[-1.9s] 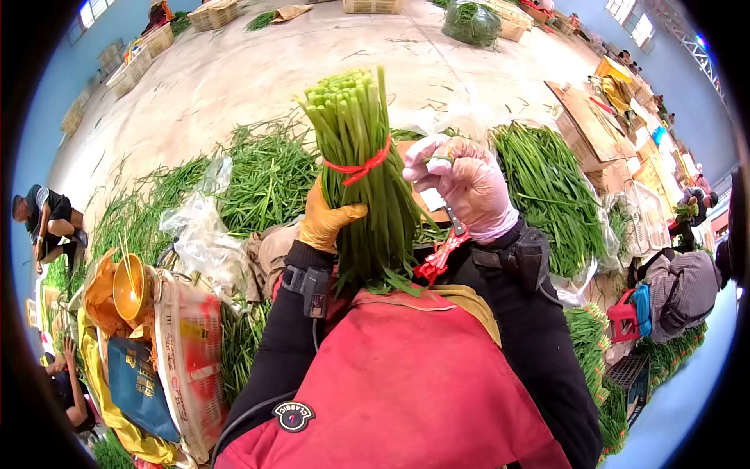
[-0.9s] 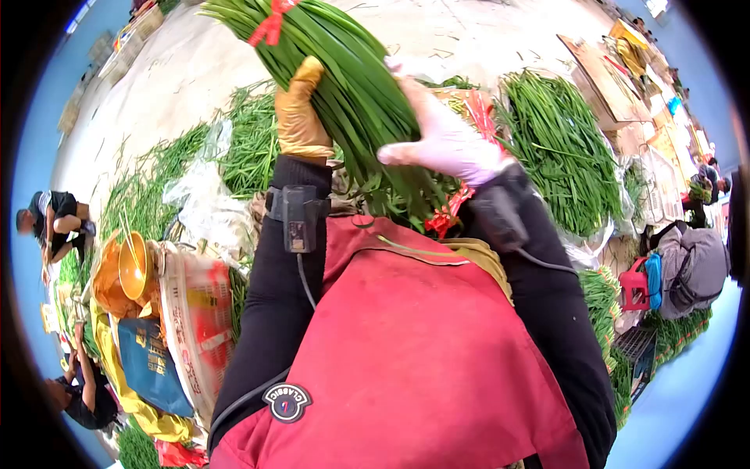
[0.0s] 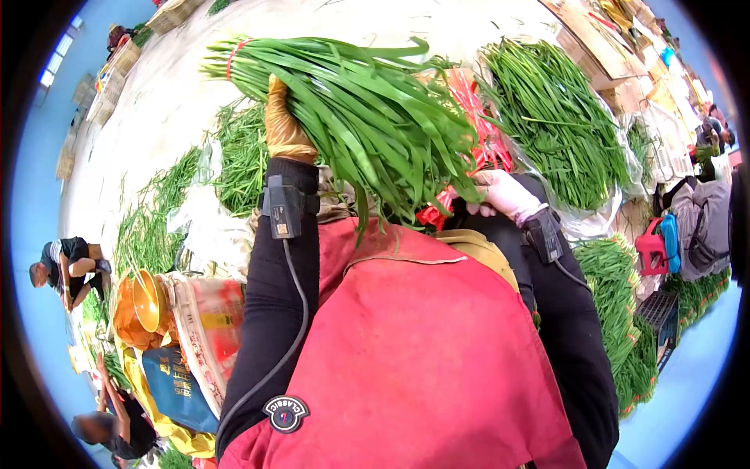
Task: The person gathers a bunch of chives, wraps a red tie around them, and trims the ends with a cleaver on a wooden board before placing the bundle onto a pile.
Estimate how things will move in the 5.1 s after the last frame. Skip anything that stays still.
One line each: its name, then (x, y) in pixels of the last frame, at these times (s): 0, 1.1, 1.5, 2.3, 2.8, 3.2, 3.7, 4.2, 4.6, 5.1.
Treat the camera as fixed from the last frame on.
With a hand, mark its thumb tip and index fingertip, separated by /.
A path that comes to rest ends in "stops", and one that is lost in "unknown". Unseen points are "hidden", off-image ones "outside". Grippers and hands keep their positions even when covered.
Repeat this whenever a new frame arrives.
chive bundle tied with red band: (352, 106) (615, 165) (669, 301) (600, 320) (631, 307) (618, 293) (609, 280) stops
left hand: (276, 77)/(292, 67) (545, 218)/(541, 169) (501, 210)/(510, 177) (494, 189)/(492, 164) (498, 187)/(495, 166) (493, 196)/(488, 176) (483, 196)/(479, 182) (589, 211)/(604, 188) (645, 282)/(656, 264) (626, 255)/(626, 235)
right hand: (469, 190)/(462, 191) (663, 205)/(665, 162) (697, 313)/(707, 309) (603, 314)/(620, 301) (649, 303)/(655, 301) (608, 290)/(625, 292) (606, 294)/(621, 290) (613, 298)/(623, 290) (601, 253)/(602, 246) (606, 227)/(606, 218)

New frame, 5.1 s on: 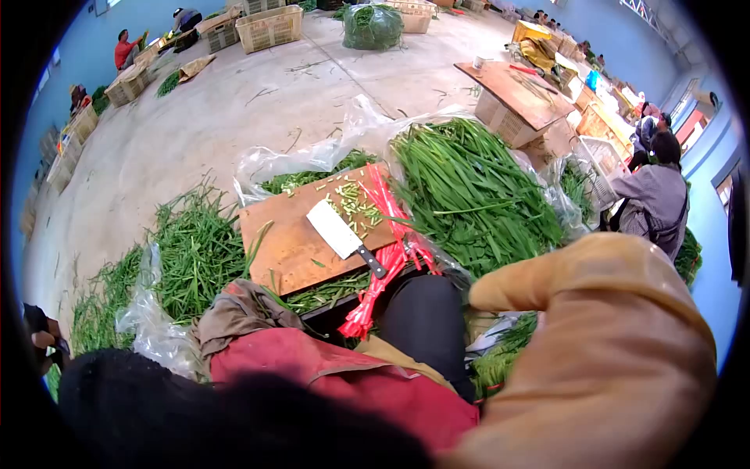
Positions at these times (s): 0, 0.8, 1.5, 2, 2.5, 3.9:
left hand: (523, 392)/(525, 366) (316, 322)/(322, 296) (298, 292)/(300, 283) (292, 275)/(295, 270) (289, 273)/(290, 274) (229, 218)/(237, 217)
right hand: (542, 299)/(541, 291) (468, 217)/(459, 202) (403, 236)/(397, 229) (382, 189)/(381, 184) (385, 183)/(387, 186) (306, 244)/(304, 237)

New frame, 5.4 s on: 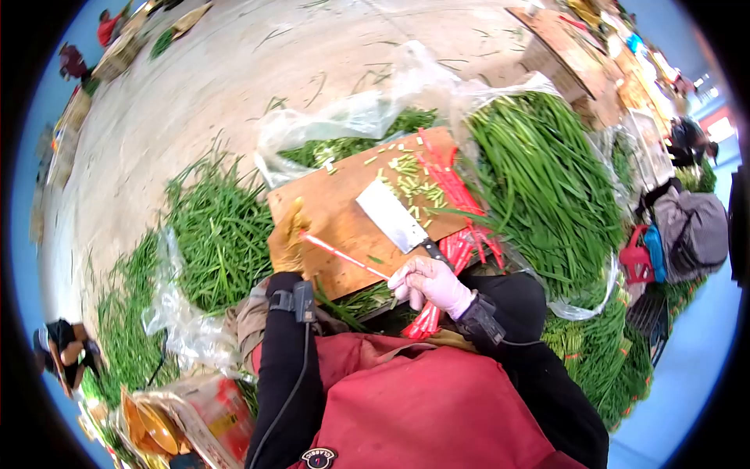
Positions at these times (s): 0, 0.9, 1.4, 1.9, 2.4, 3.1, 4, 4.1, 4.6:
bunch of loose chives: (541, 176) (541, 176) (535, 157) (539, 165) (545, 209) (619, 276) (506, 434) (483, 431) (462, 390)
single red tie: (346, 256) (335, 213) stops
left hand: (298, 216)/(296, 202) (325, 222)/(299, 193) (340, 221)/(321, 189) (404, 202)/(399, 174) (557, 211)/(532, 143) (550, 301)/(512, 195) outside/(492, 416) outside/(462, 419) outside/(452, 439)
right hand: (407, 279)/(396, 277) (488, 125)/(517, 93) (489, 119)/(499, 114) (539, 120)/(539, 100) (544, 193)/(534, 131) (663, 258)/(680, 224) unknown

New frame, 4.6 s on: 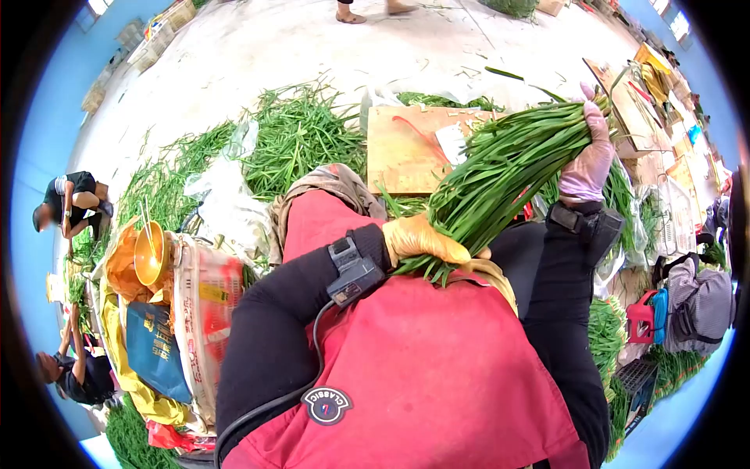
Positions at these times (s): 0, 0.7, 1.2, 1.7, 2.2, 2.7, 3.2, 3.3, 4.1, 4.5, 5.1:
bunch of loose chives: (506, 176) (369, 214) (307, 170) (326, 185) (278, 246) (285, 246) (286, 247) (289, 249) (295, 250) (290, 261) (291, 265)
small handful of chive scraps: hidden hidden hidden hidden (401, 209) (440, 195) (321, 105) hidden hidden hidden hidden
left hand: (466, 260)/(491, 232) (297, 206)/(295, 190) (241, 157)/(244, 147) (236, 179)/(230, 171) (239, 295)/(236, 286) (247, 301)/(239, 282) (245, 302)/(244, 295) (242, 303)/(244, 296) (249, 291)/(249, 283) (242, 298)/(239, 275) (235, 285)/(236, 260)
right hand: (589, 109)/(584, 87) (458, 195)/(429, 185) (441, 210)/(431, 196) (384, 238)/(391, 157) (415, 232)/(409, 228) (451, 188)/(426, 192) (334, 158)/(345, 116) (322, 205)/(330, 161) (360, 212)/(353, 212) (368, 203)/(368, 195) (324, 229)/(326, 215)

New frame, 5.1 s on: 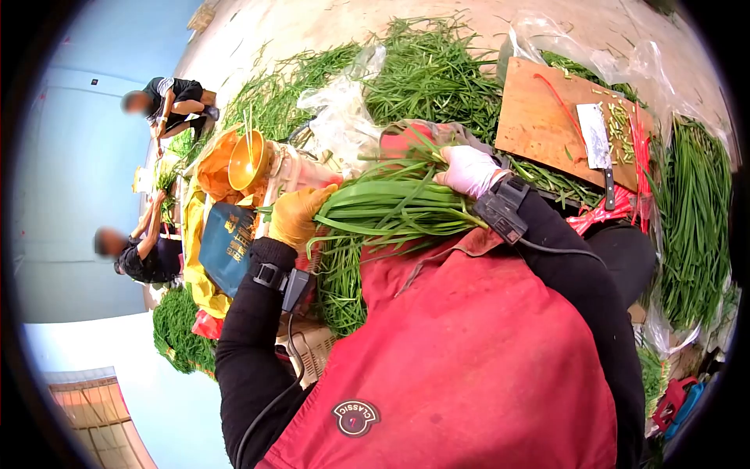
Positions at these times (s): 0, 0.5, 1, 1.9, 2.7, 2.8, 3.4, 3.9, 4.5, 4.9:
bunch of loose chives: (393, 205) (396, 208) (402, 203) (400, 192) (413, 186) stops
left hand: (326, 211)/(333, 187) (327, 222)/(336, 199) (325, 210)/(338, 186) (361, 242)/(364, 226) (371, 244)/(376, 235) (372, 245)/(376, 232) (372, 251)/(377, 243) (370, 243)/(373, 236) (372, 240)/(376, 225) (373, 234)/(376, 220)
right hand: (439, 176)/(445, 161) (513, 206)/(515, 202) (456, 154)/(442, 145) (470, 176)/(462, 154) (473, 183)/(468, 182) (505, 174)/(496, 179) (448, 207)/(448, 214) (474, 148)/(474, 141) (491, 136)/(492, 148) (458, 148)/(457, 146)

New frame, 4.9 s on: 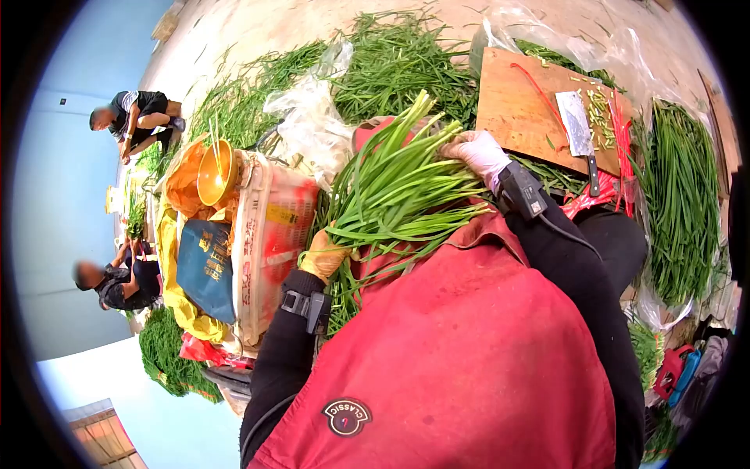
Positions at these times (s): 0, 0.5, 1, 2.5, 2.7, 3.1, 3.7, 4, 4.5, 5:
left hand: (357, 242)/(359, 227) (355, 234)/(357, 223) (348, 231)/(352, 223) (351, 240)/(355, 224) (353, 240)/(355, 223) (361, 244)/(362, 240) (360, 252)/(362, 251) stops
right hand: (442, 145)/(440, 143) (450, 145)/(436, 124) (523, 124)/(513, 116) (459, 175)/(456, 170) (487, 159)/(487, 162) (545, 213)/(538, 205) (482, 167)/(470, 150) (466, 188)/(464, 169) (503, 173)/(502, 172) (477, 194)/(476, 192)

